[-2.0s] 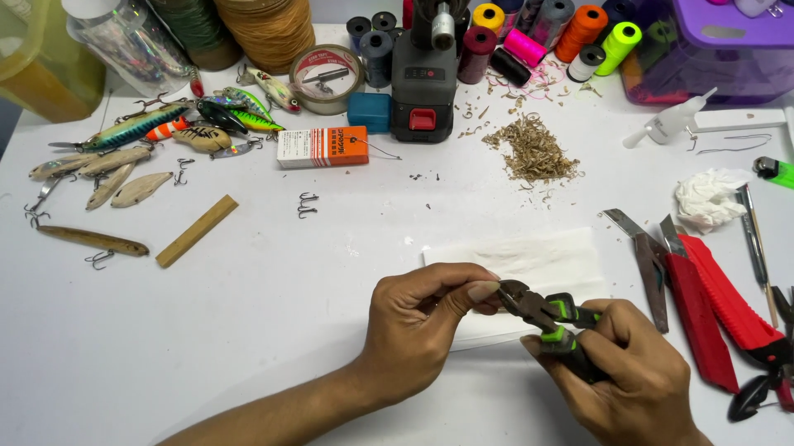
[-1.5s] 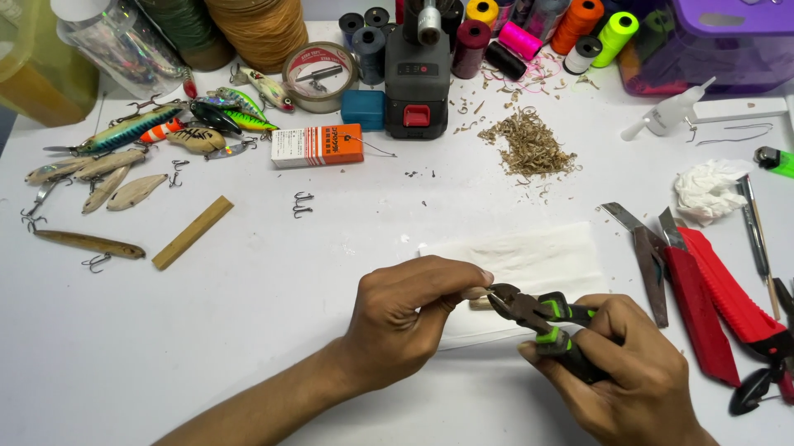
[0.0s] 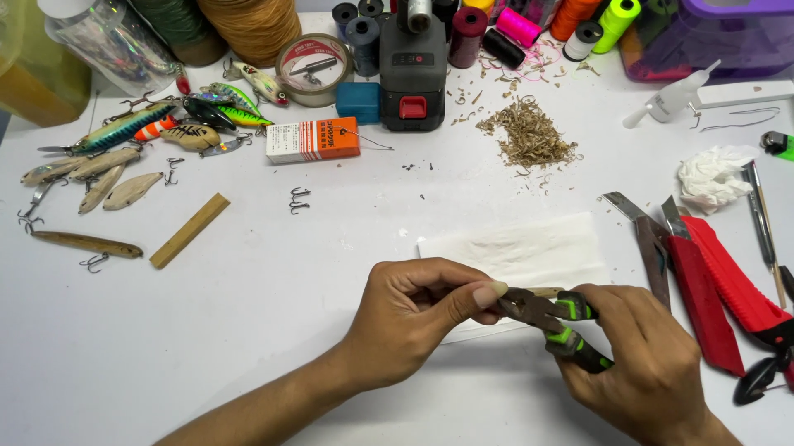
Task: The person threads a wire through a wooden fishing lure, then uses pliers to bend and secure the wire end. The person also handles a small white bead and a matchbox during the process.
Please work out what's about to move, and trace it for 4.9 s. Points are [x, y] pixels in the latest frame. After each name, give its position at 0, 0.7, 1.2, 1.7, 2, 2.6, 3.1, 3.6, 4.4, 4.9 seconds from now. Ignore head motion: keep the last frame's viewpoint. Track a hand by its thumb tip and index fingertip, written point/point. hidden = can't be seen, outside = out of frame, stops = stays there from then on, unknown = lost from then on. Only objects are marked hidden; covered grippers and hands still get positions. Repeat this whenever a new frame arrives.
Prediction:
green and black pliers: [560, 321] [659, 265] [662, 259] [562, 308] [497, 339] [479, 351] [475, 351] [471, 352] stops
carved wooden lure body: [543, 292] [543, 292] [549, 298] [419, 299] [329, 331] [287, 338] [281, 351] [280, 345] [304, 334] [316, 329]
small wire piece: hidden hidden hidden [509, 271] [440, 316] [421, 330] [417, 331] [412, 333] [409, 336] [407, 337]
left hand: [491, 294]/[502, 292] [511, 301]/[508, 287] [507, 291]/[498, 290] [422, 282]/[436, 287] [380, 313]/[403, 301] [372, 324]/[387, 309] [378, 332]/[387, 320] [379, 333]/[382, 327] [385, 334]/[379, 332] [386, 333]/[383, 328]
right hand: [564, 317]/[579, 293] [632, 271]/[661, 276] [634, 268]/[669, 284] [554, 318]/[567, 304] [501, 355]/[503, 329] [486, 363]/[488, 334] [487, 364]/[489, 335] [482, 361]/[488, 337] [487, 359]/[489, 332] [489, 362]/[492, 332]

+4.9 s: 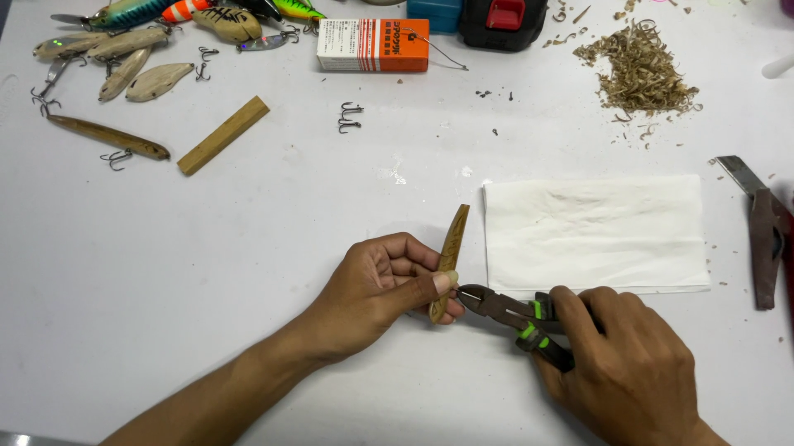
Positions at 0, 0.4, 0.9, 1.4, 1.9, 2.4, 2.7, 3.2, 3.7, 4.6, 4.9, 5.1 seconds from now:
green and black pliers: [526, 321] [527, 321] [528, 322] [525, 324] [524, 324] [525, 323] [531, 322] [550, 335] [552, 341] [546, 338] [537, 334] [533, 333]
carved wooden lure body: [447, 264] [447, 264] [449, 265] [447, 267] [448, 266] [449, 266] [449, 263] [459, 267] [461, 270] stops
small wire piece: [457, 290] [456, 290] [456, 292] hidden hidden hidden hidden [465, 299] [465, 304] [464, 300] hidden hidden
left hand: [452, 282]/[445, 277] [453, 281]/[445, 276] [455, 282]/[442, 278] [455, 282]/[441, 280] [453, 283]/[442, 282] [452, 284]/[447, 280] [452, 282]/[445, 275] [450, 287]/[460, 275] [452, 288]/[467, 277] [457, 293]/[460, 277] stops
right hand: [549, 330]/[561, 299] [551, 333]/[561, 299] [548, 328]/[562, 297] [536, 323]/[564, 307] [550, 334]/[559, 304] [538, 332]/[558, 300] [538, 323]/[567, 278] [556, 340]/[601, 370] [558, 338]/[604, 373] [572, 338]/[590, 327] [541, 340]/[560, 290] [536, 340]/[556, 295]

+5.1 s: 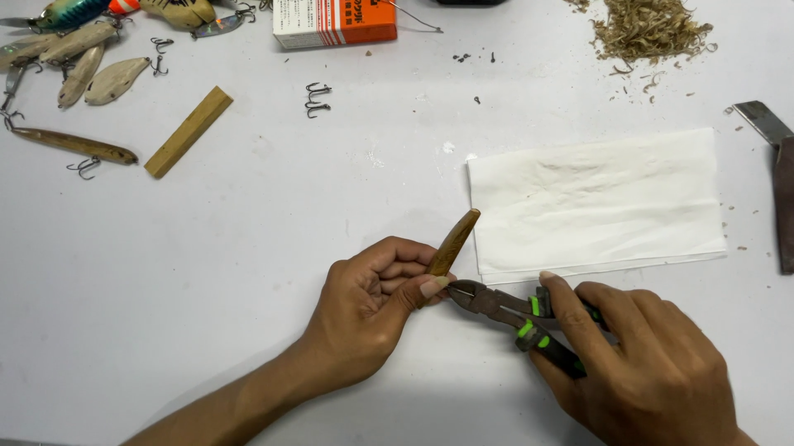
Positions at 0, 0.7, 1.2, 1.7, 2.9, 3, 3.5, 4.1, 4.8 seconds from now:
green and black pliers: [526, 317] [527, 318] [531, 317] [533, 323] [540, 326] [541, 324] [541, 324] [538, 324] [530, 324]
left hand: [440, 281]/[443, 266] [444, 287]/[449, 269] [441, 282]/[446, 263] [439, 288]/[442, 266] [441, 295]/[441, 273] [441, 295]/[441, 272] [433, 286]/[443, 270] [436, 286]/[440, 275] [440, 287]/[430, 282]
right hand: [530, 324]/[549, 275] [537, 324]/[550, 278] [546, 326]/[588, 300] [542, 323]/[596, 360] [553, 325]/[570, 289] [557, 322]/[573, 294] [559, 318]/[573, 292] [553, 320]/[571, 297] [554, 321]/[565, 303]

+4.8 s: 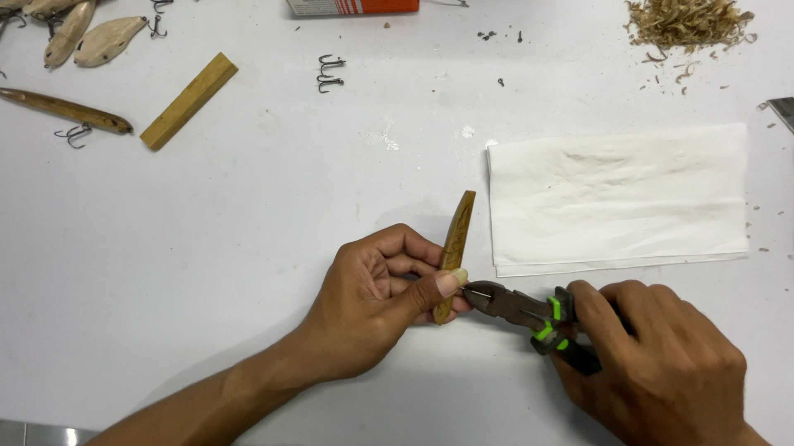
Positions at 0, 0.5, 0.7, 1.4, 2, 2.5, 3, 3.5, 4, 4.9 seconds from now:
green and black pliers: [543, 320] [537, 319] [536, 320] [534, 319] [532, 319] [532, 319] [531, 317] [540, 311] [558, 316] [601, 298]
carved wooden lure body: [452, 258] [448, 256] [447, 257] [447, 257] [445, 258] [446, 257] [446, 257] [446, 251] [449, 249] [435, 250]
small wire piece: [463, 289] hidden hidden hidden hidden hidden hidden [457, 278] [463, 278] [511, 255]
left hand: [459, 280]/[447, 273] [454, 278]/[438, 271] [455, 277]/[441, 273] [457, 276]/[442, 276] [456, 276]/[444, 276] [455, 277]/[443, 277] [455, 277]/[441, 277] [454, 272]/[446, 264] [453, 274]/[456, 259] [447, 275]/[451, 253]
right hand: [569, 317]/[582, 300] [581, 307]/[579, 295] [569, 306]/[578, 295] [580, 303]/[586, 308] [576, 299]/[584, 307] [585, 302]/[582, 310] [583, 299]/[583, 308] [568, 295]/[589, 292] [572, 317]/[611, 356] [585, 326]/[634, 341]

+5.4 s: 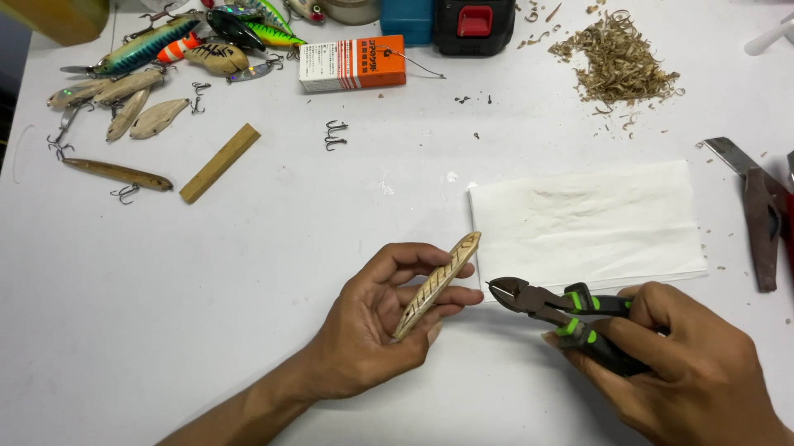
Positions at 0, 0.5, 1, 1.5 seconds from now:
green and black pliers: [571, 315] [555, 329] [544, 334] [543, 334]
carved wooden lure body: [437, 285] [422, 301] [403, 296] [394, 293]
small wire piece: [488, 282] [469, 305] [464, 313] [464, 313]
left hand: [436, 328]/[448, 268] [441, 301]/[424, 271] [454, 307]/[445, 284] [452, 308]/[437, 280]
right hand: [568, 337]/[601, 341] [562, 339]/[588, 335] [554, 338]/[575, 341] [548, 332]/[585, 357]

